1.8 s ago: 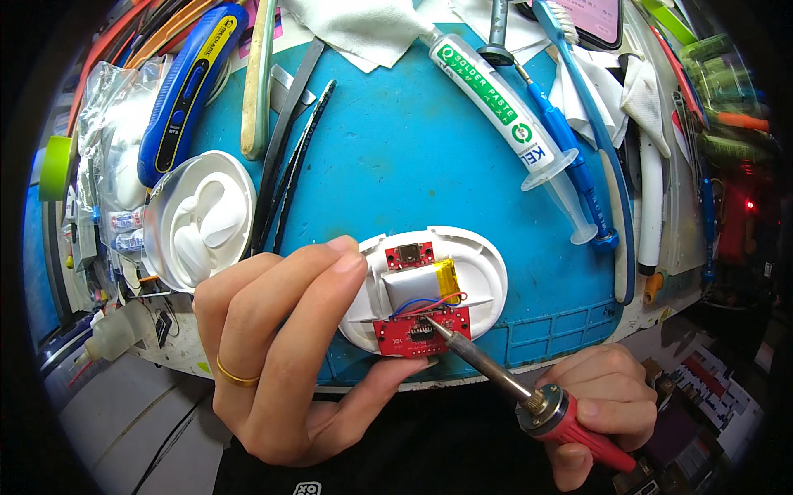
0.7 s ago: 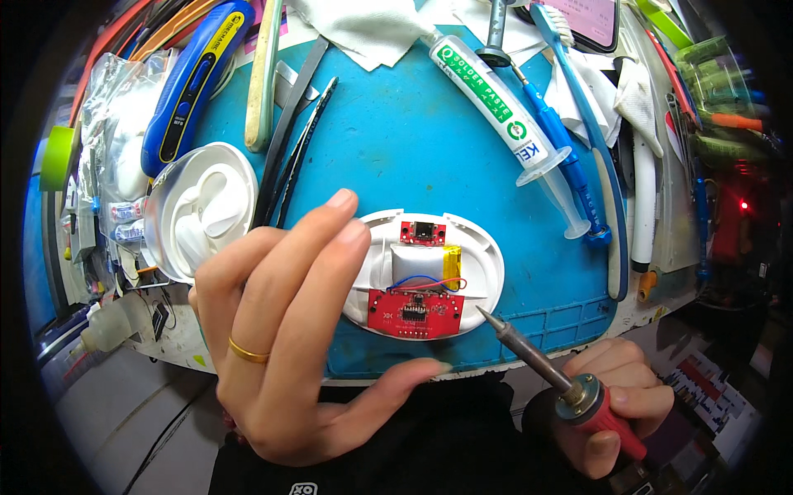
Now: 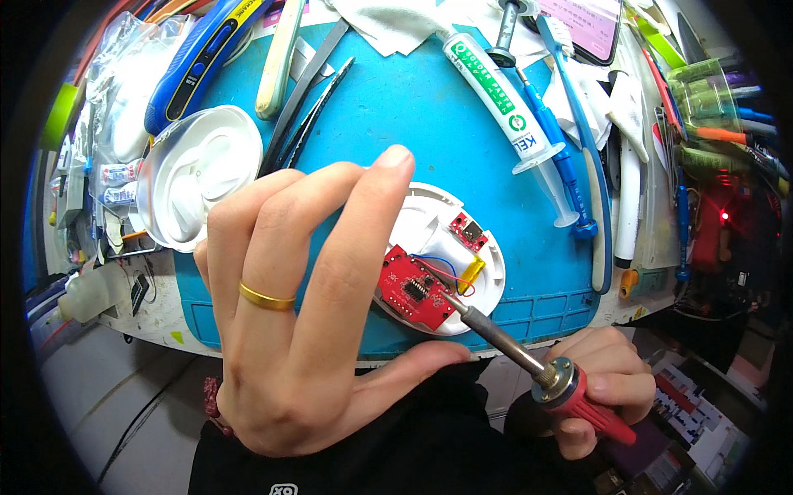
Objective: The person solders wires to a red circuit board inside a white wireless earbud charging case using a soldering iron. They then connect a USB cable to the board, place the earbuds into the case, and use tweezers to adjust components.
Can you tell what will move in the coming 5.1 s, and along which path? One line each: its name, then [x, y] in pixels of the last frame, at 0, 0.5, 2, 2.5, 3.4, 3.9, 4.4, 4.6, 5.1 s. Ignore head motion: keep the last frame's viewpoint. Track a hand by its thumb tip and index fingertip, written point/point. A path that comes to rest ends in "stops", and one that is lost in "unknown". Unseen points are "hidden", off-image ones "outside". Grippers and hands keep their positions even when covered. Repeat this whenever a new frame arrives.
left hand: [427, 343]/[387, 167] [431, 344]/[377, 171] [425, 347]/[377, 180] [427, 349]/[381, 184] [431, 355]/[389, 185] [426, 352]/[382, 189] [405, 337]/[380, 202] stops

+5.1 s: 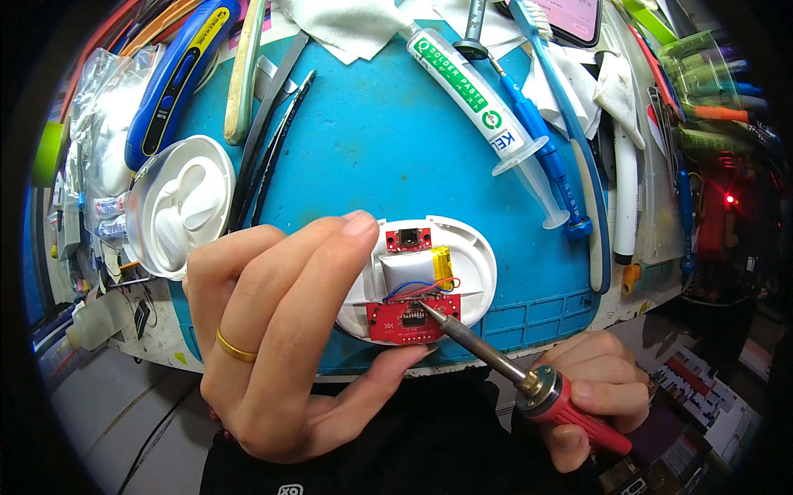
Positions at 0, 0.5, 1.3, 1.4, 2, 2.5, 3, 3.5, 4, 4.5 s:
white earbud case tray with red circuit board: [413, 281] [413, 281] [410, 282] [410, 282] [410, 282] [410, 282] [403, 276] [408, 276] [404, 270] [393, 270]
red-handled soldering iron: [541, 392] [542, 394] [541, 394] [540, 394] [541, 395] [598, 372] [568, 384] [586, 374] [583, 388] hidden
left hand: [399, 349]/[350, 219] [399, 349]/[350, 218] [403, 350]/[349, 220] [403, 349]/[349, 220] [399, 347]/[349, 218] [400, 353]/[342, 221] [393, 345]/[337, 215] [391, 327]/[353, 209] [396, 316]/[347, 214] [378, 311]/[328, 225]
right hand: [534, 438]/[576, 391] [536, 437]/[575, 392] [538, 440]/[577, 391] [537, 441]/[576, 391] [538, 441]/[576, 393] [602, 416]/[629, 372] [551, 414]/[587, 388] [605, 391]/[601, 360] [588, 402]/[598, 368] unknown

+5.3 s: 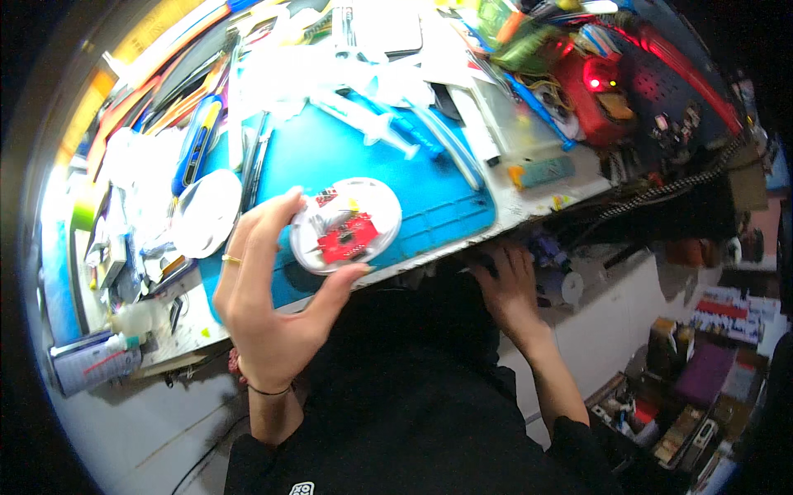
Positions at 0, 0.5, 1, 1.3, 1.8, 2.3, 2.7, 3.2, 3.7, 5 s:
white earbud case tray with red circuit board: [344, 226] [381, 279] [424, 291] [412, 278] [414, 299] [412, 302] [414, 301] [415, 301] [412, 307] [413, 307]
white USB cable: hidden [497, 293] [498, 289] [499, 304] [477, 294] [479, 298] [476, 299] [479, 288] [472, 287] [481, 296]
left hand: [351, 262]/[294, 195] [403, 337]/[332, 233] [420, 357]/[364, 219] [353, 273]/[376, 229] [352, 278]/[391, 234] [352, 269]/[377, 236] [356, 269]/[380, 236] [361, 285]/[378, 238] [348, 272]/[377, 238] [368, 307]/[380, 232]
right hand: [485, 273]/[471, 257] [491, 297]/[498, 268] [487, 304]/[489, 275] [489, 309]/[495, 270] [487, 297]/[480, 263] [488, 304]/[478, 271] [487, 306]/[478, 274] [480, 292]/[476, 258] [469, 298]/[472, 261] [476, 301]/[477, 270]

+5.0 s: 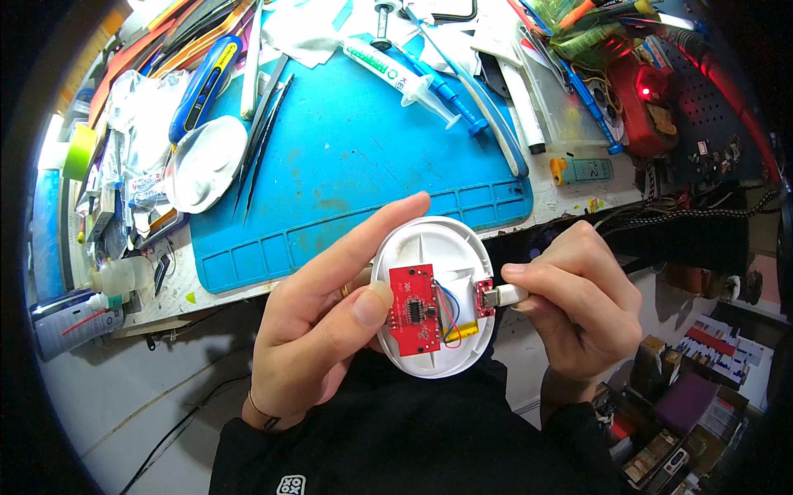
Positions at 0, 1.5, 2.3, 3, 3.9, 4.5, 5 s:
white earbud case tray with red circuit board: [432, 297] [438, 310] [439, 314] [434, 306] [418, 287] stops
white USB cable: [508, 295] [514, 310] [517, 325] [513, 312] [489, 306] stops
left hand: [387, 295]/[401, 205] [385, 305]/[406, 213] [378, 310]/[410, 217] [383, 320]/[392, 202] [403, 310]/[392, 197] [398, 295]/[391, 196] [407, 306]/[392, 200]
right hand: [500, 298]/[510, 264] [505, 315]/[515, 281] [502, 333]/[516, 297] [503, 313]/[516, 281] [491, 304]/[499, 276] [486, 302]/[497, 273] [478, 311]/[485, 276]

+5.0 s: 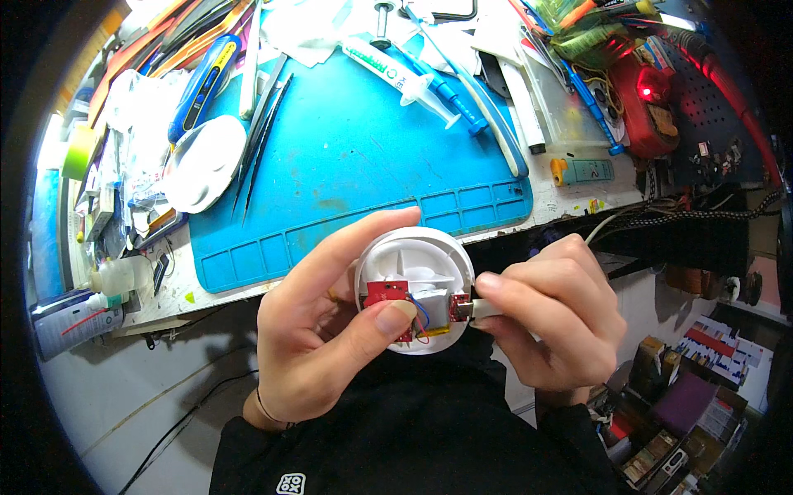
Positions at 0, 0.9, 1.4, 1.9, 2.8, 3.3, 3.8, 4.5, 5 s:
white earbud case tray with red circuit board: [414, 291] [417, 292] [417, 300] [419, 298] [450, 232] [444, 243] [434, 266] [414, 278] [417, 284]
left hand: [406, 307]/[391, 201] [411, 305]/[398, 202] [403, 299]/[399, 208] [392, 299]/[395, 206] [374, 274]/[387, 246] [394, 271]/[396, 227] [416, 292]/[420, 245] [441, 415]/[372, 154] [444, 373]/[390, 170]
right hand: [477, 312]/[484, 277] [473, 316]/[479, 283] [471, 319]/[482, 282] [470, 315]/[488, 275] [501, 262]/[491, 253] [494, 269]/[490, 262] [480, 285]/[483, 276] [470, 301]/[491, 271] [462, 311]/[477, 279]

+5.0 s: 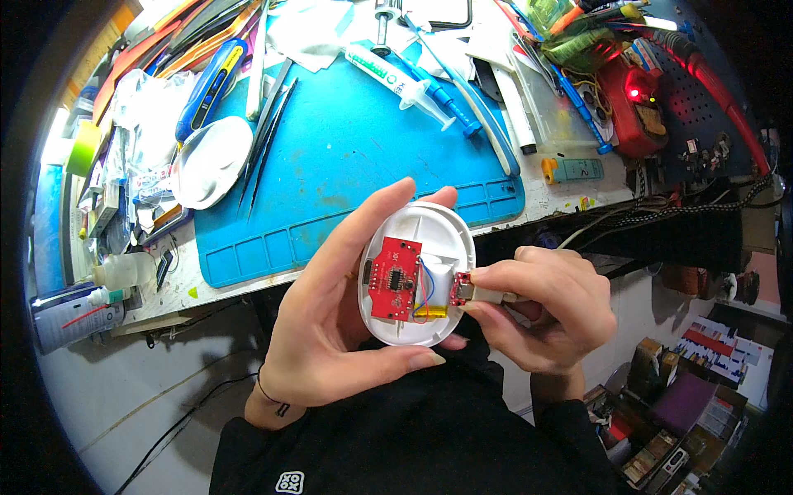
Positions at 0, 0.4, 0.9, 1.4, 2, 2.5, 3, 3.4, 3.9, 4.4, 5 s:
white earbud case tray with red circuit board: [416, 275] [403, 273] [403, 267] [410, 272] [412, 274] [436, 235] [445, 227] [413, 211] [407, 226] [406, 228] [397, 250]
white USB cable: [487, 295] [506, 296] [489, 285] [482, 299] [481, 287] [496, 243] [506, 247] [471, 230] [462, 242] [461, 246] [460, 263]
white earbud: hidden hidden hidden hidden hidden hidden hidden [196, 198] [382, 256] [392, 252] [395, 239]
left hand: [442, 361]/[390, 170] [422, 357]/[382, 166] [419, 348]/[385, 168] [429, 354]/[381, 168] [445, 363]/[383, 176] [392, 291]/[384, 208] [308, 250]/[298, 197] [208, 175]/[192, 161] [369, 276]/[372, 228] [383, 275]/[377, 227] [379, 261]/[384, 161]
right hand: [459, 302]/[473, 270] [471, 301]/[490, 265] [495, 294]/[487, 258] [481, 307]/[480, 272] [474, 301]/[474, 263] [490, 256]/[490, 234] [490, 252]/[496, 219] [473, 232]/[470, 206] [464, 249]/[460, 222] [460, 256]/[459, 225] [450, 270]/[453, 240]

